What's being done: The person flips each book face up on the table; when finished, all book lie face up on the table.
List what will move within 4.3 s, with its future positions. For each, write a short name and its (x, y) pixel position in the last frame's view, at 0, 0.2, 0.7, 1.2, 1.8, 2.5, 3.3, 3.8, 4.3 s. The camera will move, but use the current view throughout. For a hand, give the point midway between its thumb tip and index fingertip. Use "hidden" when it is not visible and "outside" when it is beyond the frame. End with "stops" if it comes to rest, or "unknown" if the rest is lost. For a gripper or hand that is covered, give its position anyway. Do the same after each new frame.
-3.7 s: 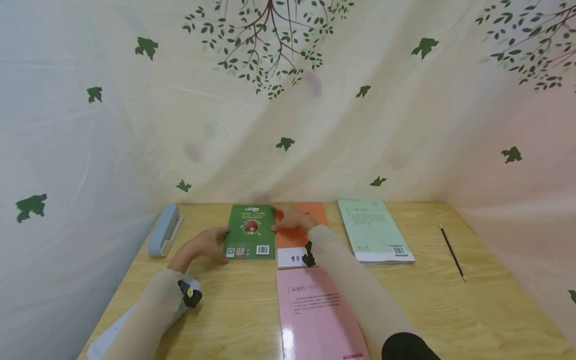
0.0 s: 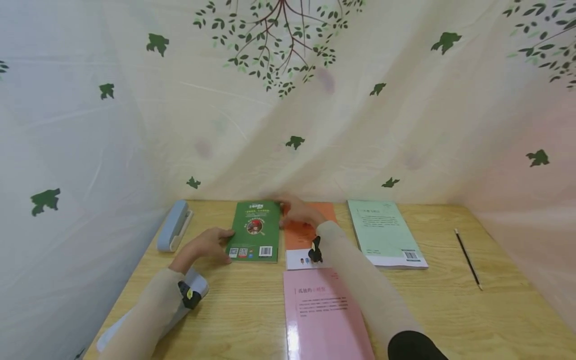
small comic book with green back cover: (255, 231) (254, 231) (254, 228) (252, 226) (253, 226) (256, 225) (255, 222) (251, 222) (246, 222)
left hand: (234, 247) (234, 247) (234, 246) (235, 246) (241, 249) (250, 246) (256, 229) (252, 220) (243, 217)
right hand: (277, 211) (278, 208) (277, 200) (275, 198) (272, 197) (268, 194) (263, 194) (257, 194) (249, 199)

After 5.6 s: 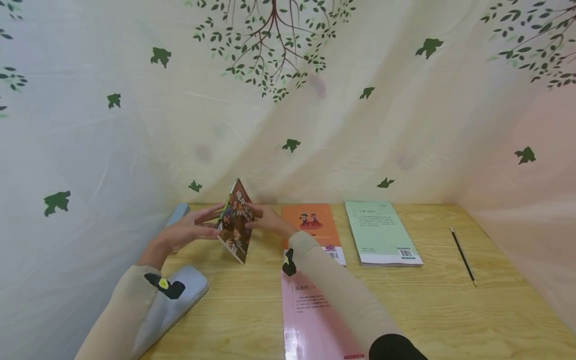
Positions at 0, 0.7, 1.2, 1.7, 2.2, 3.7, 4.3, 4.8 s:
small comic book with green back cover: (235, 221) (230, 223) (229, 224) (231, 225) (235, 227) (243, 230) stops
left hand: (222, 218) (212, 222) (209, 225) (210, 229) (213, 234) (222, 241) stops
right hand: (246, 213) (246, 220) (246, 222) (248, 223) (253, 224) (262, 222) (264, 222) unknown

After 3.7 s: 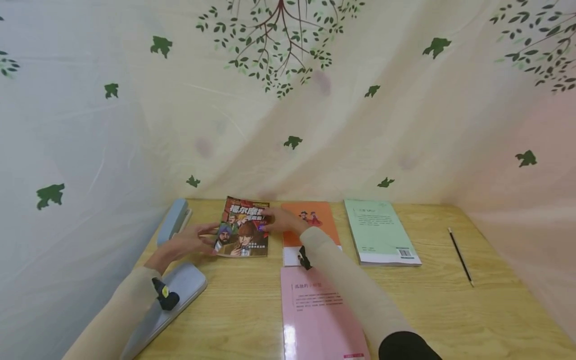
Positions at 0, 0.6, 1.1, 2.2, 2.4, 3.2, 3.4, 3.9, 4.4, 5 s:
left hand: (221, 238) (222, 241) (222, 242) (221, 242) (221, 242) (231, 231) (242, 228) (274, 236) (286, 245) (289, 248)

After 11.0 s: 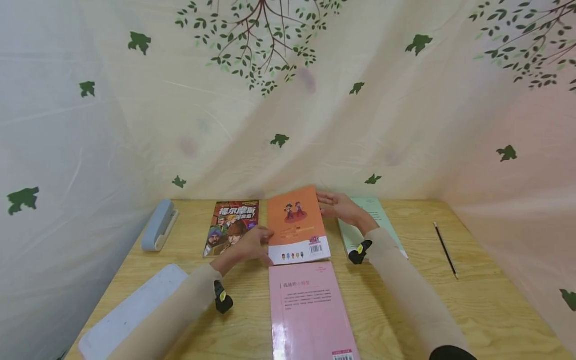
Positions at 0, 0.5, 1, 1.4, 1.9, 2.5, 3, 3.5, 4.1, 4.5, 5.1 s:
orange and white book: (297, 225) (297, 223) (296, 220) (294, 219) (290, 217) (289, 217) (287, 216) (285, 215) (281, 216) stops
left hand: (274, 248) (275, 247) (277, 245) (278, 243) (280, 238) (283, 234) (285, 228) (285, 222) (282, 207) stops
right hand: (319, 201) (318, 199) (317, 198) (315, 197) (307, 194) (302, 195) (298, 195) (293, 195) (288, 196) (285, 196) (282, 195)

